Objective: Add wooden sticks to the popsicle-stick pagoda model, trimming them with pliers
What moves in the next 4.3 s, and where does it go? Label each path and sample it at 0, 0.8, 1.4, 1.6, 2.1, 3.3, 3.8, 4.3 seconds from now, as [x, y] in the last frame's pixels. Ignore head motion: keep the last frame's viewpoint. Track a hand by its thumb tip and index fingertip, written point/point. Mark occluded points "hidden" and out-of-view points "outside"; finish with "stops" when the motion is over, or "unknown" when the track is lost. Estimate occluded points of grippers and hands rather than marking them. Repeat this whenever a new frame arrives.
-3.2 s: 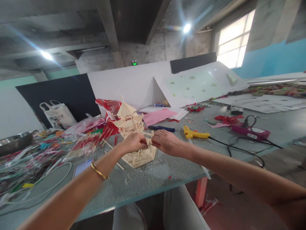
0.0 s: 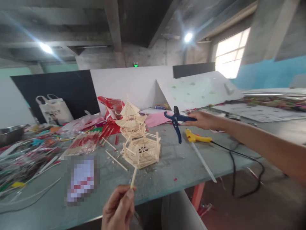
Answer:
blue cutting pliers: [176, 119] [161, 143] [171, 180] [169, 178] [169, 178] [167, 176] stops
thin wooden stick: [133, 178] [138, 151] [117, 153] [122, 156] [137, 154] [137, 156] [138, 157] [139, 157]
left hand: [132, 184]/[134, 186] [142, 158]/[142, 161] [115, 161]/[113, 167] [127, 160]/[124, 169] [137, 155]/[137, 157] [142, 158]/[138, 156] [143, 159]/[140, 155] [144, 158]/[143, 155]
right hand: [183, 123]/[189, 126] [164, 174]/[151, 165] [186, 200]/[180, 198] [182, 201]/[177, 199] [183, 200]/[181, 198] [180, 199]/[181, 196] [182, 198]/[182, 197] [181, 197]/[184, 200]

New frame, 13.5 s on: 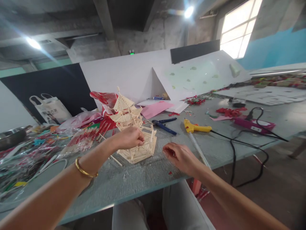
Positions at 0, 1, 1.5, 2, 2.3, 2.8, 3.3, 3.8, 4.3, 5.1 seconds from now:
thin wooden stick: [138, 148] [137, 148] [136, 148] [137, 148] [146, 138] [146, 138] [146, 138] [137, 149] stops
right hand: [165, 152]/[165, 154] [166, 154]/[166, 156] [167, 154]/[167, 156] [157, 144]/[153, 141] [153, 143]/[147, 139] [153, 143]/[148, 141] [154, 144]/[148, 139] [160, 149]/[155, 144] [162, 156]/[158, 155] [162, 158]/[158, 158]

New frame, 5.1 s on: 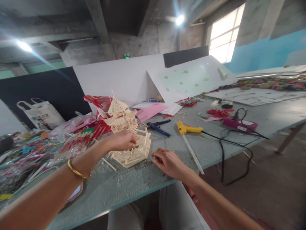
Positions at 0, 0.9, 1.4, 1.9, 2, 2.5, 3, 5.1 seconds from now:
thin wooden stick: [131, 152] [131, 152] [131, 152] [123, 146] [119, 146] [114, 150] [114, 151] [106, 155]
left hand: [133, 147]/[132, 151] [133, 147]/[132, 151] [133, 147]/[132, 151] [125, 142]/[126, 145] [120, 141]/[122, 143] [114, 146]/[115, 152] [113, 147]/[116, 152] [102, 152]/[103, 154]
right hand: [155, 160]/[152, 160] [155, 160]/[152, 160] [155, 160]/[152, 160] [154, 159]/[152, 160] [154, 159]/[152, 159] [153, 158]/[151, 158] [152, 157]/[151, 157] [142, 113]/[142, 113]

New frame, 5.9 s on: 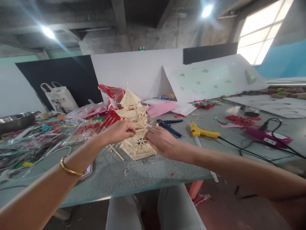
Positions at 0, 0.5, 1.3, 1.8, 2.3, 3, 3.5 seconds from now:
short wooden stick piece: [140, 130] [141, 136] [143, 139] [148, 140] [148, 140] [148, 140] [153, 138]
left hand: [133, 135]/[134, 137] [138, 138]/[135, 143] [139, 142]/[139, 144] [139, 143]/[139, 144] [139, 142]/[139, 144] [139, 143]/[139, 145] [149, 138]/[149, 140]
right hand: [148, 140]/[147, 141] [145, 139]/[146, 142] [153, 128]/[153, 131] [157, 139]/[158, 138] [156, 139]/[158, 139] [156, 140]/[158, 141] [161, 139]/[162, 141]

